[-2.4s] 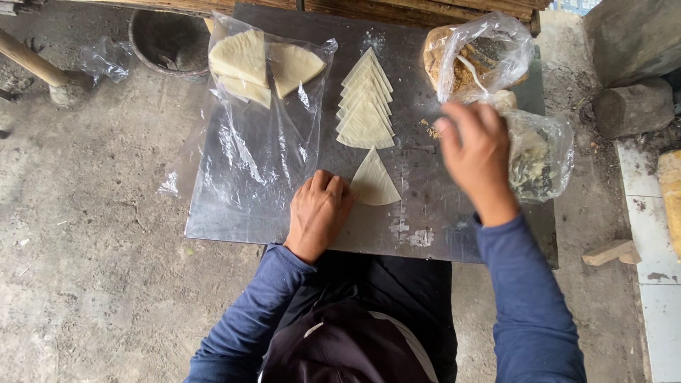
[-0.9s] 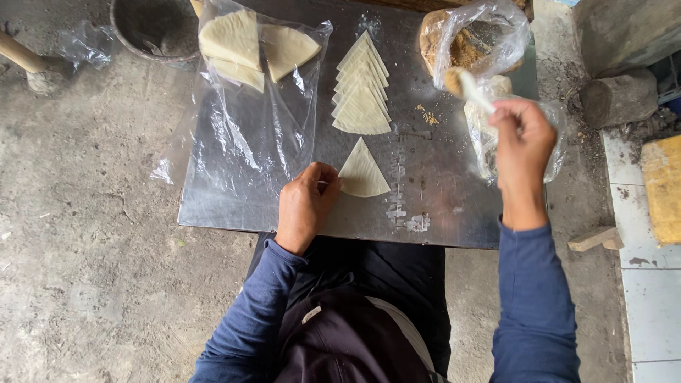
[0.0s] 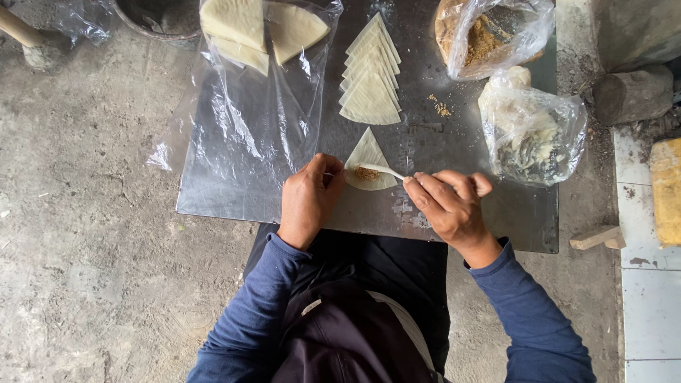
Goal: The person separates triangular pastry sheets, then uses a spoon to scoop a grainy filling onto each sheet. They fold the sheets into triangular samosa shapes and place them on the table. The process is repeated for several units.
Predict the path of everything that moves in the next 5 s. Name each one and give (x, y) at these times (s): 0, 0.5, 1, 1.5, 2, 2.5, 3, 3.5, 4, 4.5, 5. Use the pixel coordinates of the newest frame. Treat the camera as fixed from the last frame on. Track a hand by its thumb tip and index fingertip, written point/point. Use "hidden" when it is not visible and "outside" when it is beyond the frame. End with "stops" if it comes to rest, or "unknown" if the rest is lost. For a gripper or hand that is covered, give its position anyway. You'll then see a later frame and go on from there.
white plastic spoon: (383, 170) (395, 162) (507, 35) (483, 43) stops
triangular pastry sheet: (369, 164) (368, 163) (369, 165) (369, 163) (372, 164) (370, 163) (366, 157) (365, 157) (366, 154) (368, 150) (368, 147)
left hand: (342, 172)/(335, 166) (344, 172)/(336, 166) (345, 175)/(341, 168) (350, 176)/(351, 166) (361, 179)/(359, 167) (357, 180)/(358, 170) (359, 179)/(358, 168) (355, 188)/(360, 173) (363, 187)/(361, 168) (360, 159)/(358, 154) (359, 157)/(357, 151)
right hand: (410, 189)/(405, 181) (430, 179)/(430, 173) (520, 64)/(520, 50) (394, 186)/(392, 177) (391, 187)/(392, 177) (394, 178)/(388, 168) (376, 183)/(375, 169) (376, 193)/(371, 178) (376, 179)/(371, 169) (378, 163)/(373, 156) (371, 172)/(372, 164)

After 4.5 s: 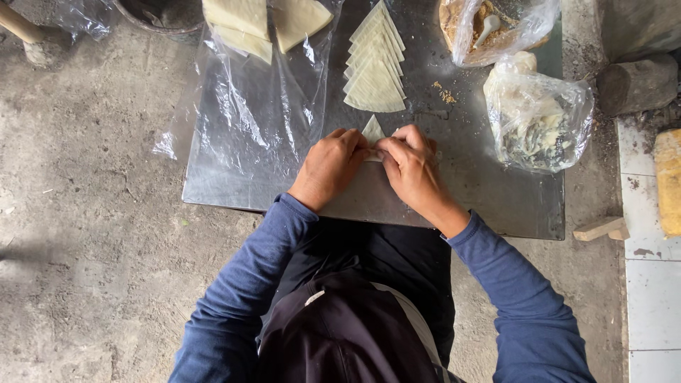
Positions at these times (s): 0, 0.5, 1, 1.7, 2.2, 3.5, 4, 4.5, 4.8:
left hand: (365, 150)/(363, 144) (364, 148)/(362, 142) (365, 153)/(361, 150) (362, 145)/(360, 137) (358, 143)/(357, 135) (364, 139)/(361, 128) (363, 145)/(360, 134) (348, 147)/(354, 122) (349, 145)/(349, 122)
right hand: (383, 153)/(378, 147) (376, 162)/(377, 155) (378, 162)/(378, 149) (373, 153)/(376, 147) (375, 152)/(377, 143) (379, 137)/(376, 128) (382, 147)/(380, 137) (372, 156)/(375, 120) (375, 151)/(373, 118)

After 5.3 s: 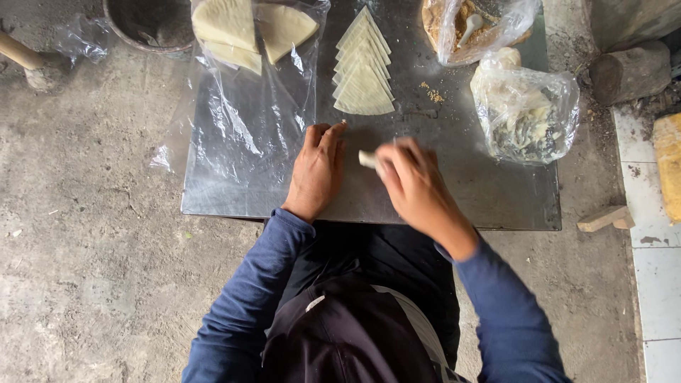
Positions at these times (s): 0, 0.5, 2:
left hand: (344, 143)/(342, 123) (342, 102)/(330, 97) (329, 107)/(332, 100)
right hand: (381, 171)/(383, 165) (380, 218)/(381, 214) (377, 76)/(377, 77)

